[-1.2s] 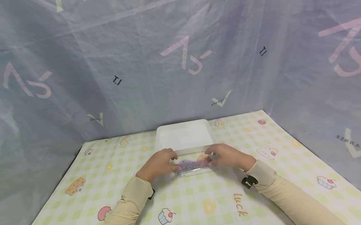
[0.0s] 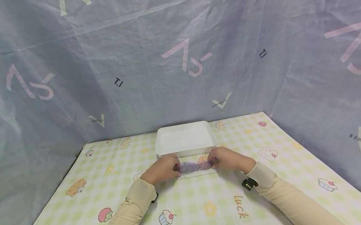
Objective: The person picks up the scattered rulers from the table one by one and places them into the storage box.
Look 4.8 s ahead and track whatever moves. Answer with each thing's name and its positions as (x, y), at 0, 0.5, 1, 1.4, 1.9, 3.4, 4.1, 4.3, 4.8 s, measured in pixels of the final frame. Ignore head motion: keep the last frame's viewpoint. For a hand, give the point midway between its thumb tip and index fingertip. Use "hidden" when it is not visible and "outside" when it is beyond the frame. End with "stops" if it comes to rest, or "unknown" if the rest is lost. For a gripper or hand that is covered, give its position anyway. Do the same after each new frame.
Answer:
thin clear straight ruler: (195, 168) (195, 167) (193, 160) (191, 154) (186, 147) stops
left hand: (181, 173) (179, 171) (178, 164) (176, 158) (173, 151) (173, 150) (174, 150) (177, 152) (184, 157)
right hand: (211, 165) (210, 165) (209, 159) (208, 154) (203, 146) (200, 145) (197, 145) (195, 145) (192, 150)

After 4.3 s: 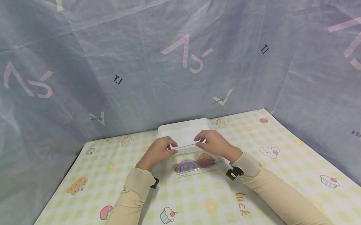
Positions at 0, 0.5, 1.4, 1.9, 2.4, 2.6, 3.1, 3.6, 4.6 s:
blue transparent protractor: (188, 165) (188, 165) (188, 165) (190, 165) (190, 165) (190, 164) (189, 159) (188, 153) (189, 146)
left hand: (178, 150) (185, 155) (187, 170) (187, 170) (188, 168) (187, 165) (186, 161) (184, 155) (182, 149)
right hand: (196, 143) (193, 148) (195, 165) (195, 167) (195, 166) (195, 164) (195, 159) (196, 153) (196, 147)

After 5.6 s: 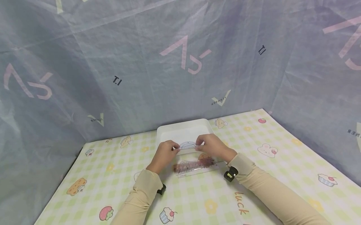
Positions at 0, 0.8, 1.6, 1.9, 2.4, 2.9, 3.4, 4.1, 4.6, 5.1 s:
left hand: (180, 149) (181, 148) (180, 146) (179, 143) (184, 153) (186, 160) (185, 166) (183, 171) stops
right hand: (197, 148) (196, 144) (196, 144) (198, 143) (202, 153) (205, 158) (208, 165) stops

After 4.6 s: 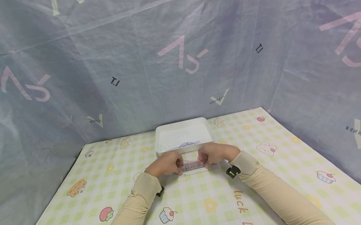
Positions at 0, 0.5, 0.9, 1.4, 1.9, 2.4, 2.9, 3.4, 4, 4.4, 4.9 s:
pink transparent wavy ruler: (192, 165) (191, 165) (192, 165) (190, 164) (189, 161) (189, 154) (186, 147) (186, 143) (185, 141) (184, 139) (186, 144)
left hand: (183, 170) (183, 170) (183, 170) (180, 166) (180, 162) (178, 156) (172, 152) (173, 147) (172, 147) (172, 145) (178, 150)
right hand: (205, 165) (204, 165) (205, 165) (203, 165) (202, 163) (200, 155) (198, 144) (199, 140) (199, 140) (198, 140) (196, 149)

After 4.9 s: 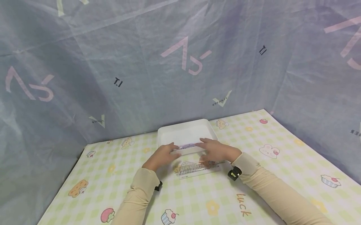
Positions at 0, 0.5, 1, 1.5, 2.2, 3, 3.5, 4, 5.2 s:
clear straight ruler with dark markings: (196, 167) (196, 167) (196, 167) (196, 167) (196, 167) (196, 167) (195, 166) (194, 165) (192, 151)
left hand: (180, 151) (181, 151) (180, 149) (182, 151) (188, 164) (187, 172) (186, 171) (184, 166) (179, 155)
right hand: (198, 151) (198, 151) (198, 148) (199, 149) (206, 162) (210, 166) (209, 167) (208, 165) (206, 150)

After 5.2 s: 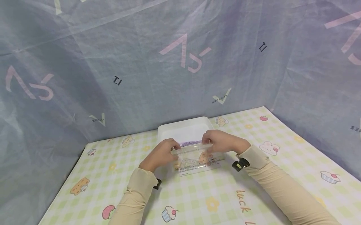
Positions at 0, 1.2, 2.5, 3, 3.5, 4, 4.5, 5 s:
clear straight ruler with dark markings: (192, 149) (188, 140) (188, 144) stops
left hand: (179, 153) (173, 144) (179, 148) (179, 146) (181, 154) (189, 168) (190, 173) (190, 174)
right hand: (206, 148) (203, 139) (201, 144) (198, 141) (197, 152) (206, 166) (208, 167) (208, 168)

